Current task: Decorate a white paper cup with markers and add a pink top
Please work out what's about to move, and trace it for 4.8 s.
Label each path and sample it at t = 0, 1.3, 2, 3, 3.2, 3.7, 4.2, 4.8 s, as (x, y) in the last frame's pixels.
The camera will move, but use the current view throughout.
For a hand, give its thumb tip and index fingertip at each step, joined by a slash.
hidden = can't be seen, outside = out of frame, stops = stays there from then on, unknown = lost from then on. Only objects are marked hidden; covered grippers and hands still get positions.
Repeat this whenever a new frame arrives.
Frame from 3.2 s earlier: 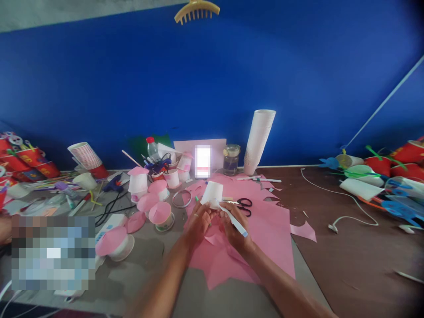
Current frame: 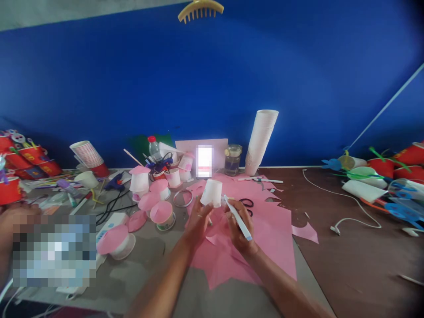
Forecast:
right hand: (230, 213)/(228, 203) (226, 218)/(216, 210) (227, 213)/(220, 208) stops

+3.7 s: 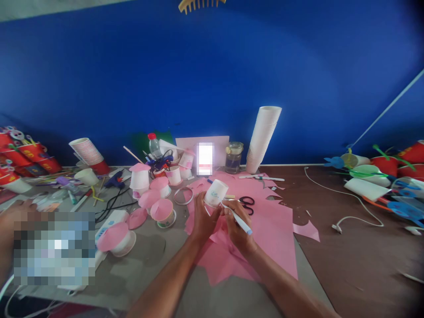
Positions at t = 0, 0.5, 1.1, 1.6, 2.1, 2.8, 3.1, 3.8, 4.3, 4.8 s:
left hand: (219, 204)/(208, 193) (219, 205)/(209, 193) (219, 205)/(209, 193) (220, 205)/(208, 193) (220, 205)/(208, 193) (218, 203)/(208, 193) (214, 199)/(214, 196) (215, 200)/(217, 196) stops

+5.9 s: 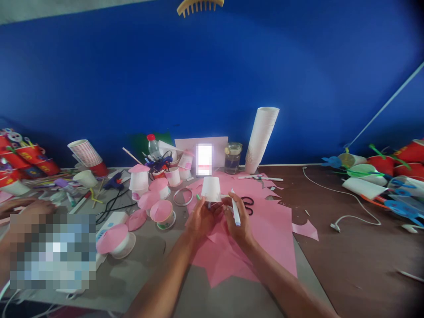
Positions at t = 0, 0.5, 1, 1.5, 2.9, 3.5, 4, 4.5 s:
white paper cup: (211, 189) (214, 192) (212, 191) (212, 192) (194, 185) (198, 187) (202, 189) (203, 189)
white marker with light blue end: (236, 211) (237, 210) (240, 211) (240, 224) (239, 211) (222, 226) (222, 223) (219, 222)
left hand: (206, 194)/(216, 195) (214, 201)/(217, 196) (213, 199)/(217, 197) (211, 199)/(216, 195) (191, 191)/(202, 191) unknown
right hand: (226, 207)/(227, 195) (227, 206)/(230, 194) (232, 205)/(234, 193) (231, 214)/(221, 206) (231, 206)/(229, 195) (215, 220)/(210, 215) (215, 218)/(209, 212) (214, 219)/(207, 213)

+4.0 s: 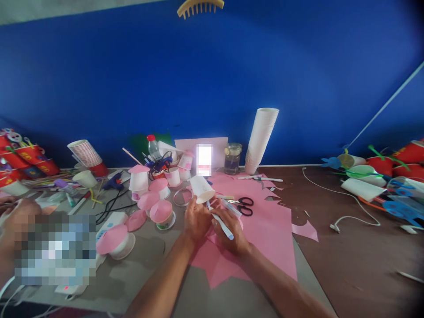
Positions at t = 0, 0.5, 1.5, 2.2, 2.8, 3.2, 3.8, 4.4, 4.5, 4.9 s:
white paper cup: (202, 189) (203, 189) (196, 186) (203, 188) (186, 183) (193, 187) (198, 188) (197, 187) (200, 187) (199, 191)
white marker with light blue end: (221, 223) (218, 222) (217, 224) (218, 227) (207, 223) stops
white marker with yellow end: (224, 197) (224, 197) (224, 197) (224, 197) (224, 197) (224, 197) (216, 199) (216, 187) (215, 190) (204, 220)
left hand: (198, 194)/(211, 193) (197, 193)/(213, 195) (194, 193)/(205, 189) (196, 194)/(205, 197) (188, 190)/(190, 190) (196, 193)/(194, 189) (198, 195)/(200, 192) (196, 194)/(199, 193) (198, 194)/(200, 193) (192, 197)/(208, 205)
right hand: (215, 219)/(209, 213) (214, 219)/(206, 213) (212, 220)/(203, 218) (211, 221)/(205, 223) (210, 222)/(211, 202) (230, 201)/(226, 196) (228, 197)/(225, 195) (228, 191)/(227, 193) (225, 194)/(226, 197) (210, 213)/(214, 219)

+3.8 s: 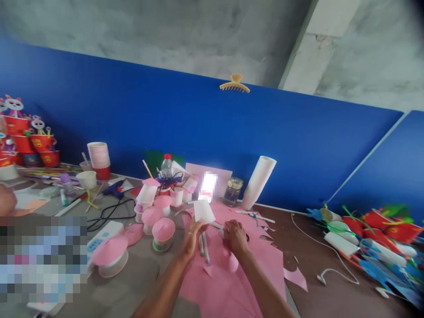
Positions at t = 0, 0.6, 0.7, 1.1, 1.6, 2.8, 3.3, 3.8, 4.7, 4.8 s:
white paper cup: (203, 212) (203, 211) (206, 211) (209, 214) (210, 216) (212, 212) (207, 209) (218, 224) (209, 215) (210, 217)
white marker with yellow end: (219, 227) (221, 214) (222, 217) (216, 242) (217, 249) (221, 248) (228, 237) hidden hidden hidden
left hand: (204, 218)/(204, 216) (202, 218)/(203, 217) (203, 218)/(205, 217) (202, 219)/(215, 229) (203, 220)/(213, 229) (205, 215)/(211, 222) (202, 214)/(207, 220) (209, 228)/(220, 236) (206, 223)/(209, 222) (208, 225)/(209, 220)
right hand: (227, 228)/(223, 225) (228, 221)/(226, 223) (226, 223)/(226, 227) (215, 239)/(215, 247) (218, 246)/(212, 257) (213, 256)/(206, 269) (223, 242)/(226, 254) (226, 230)/(225, 240) (254, 215)/(254, 226) (258, 216)/(259, 226)

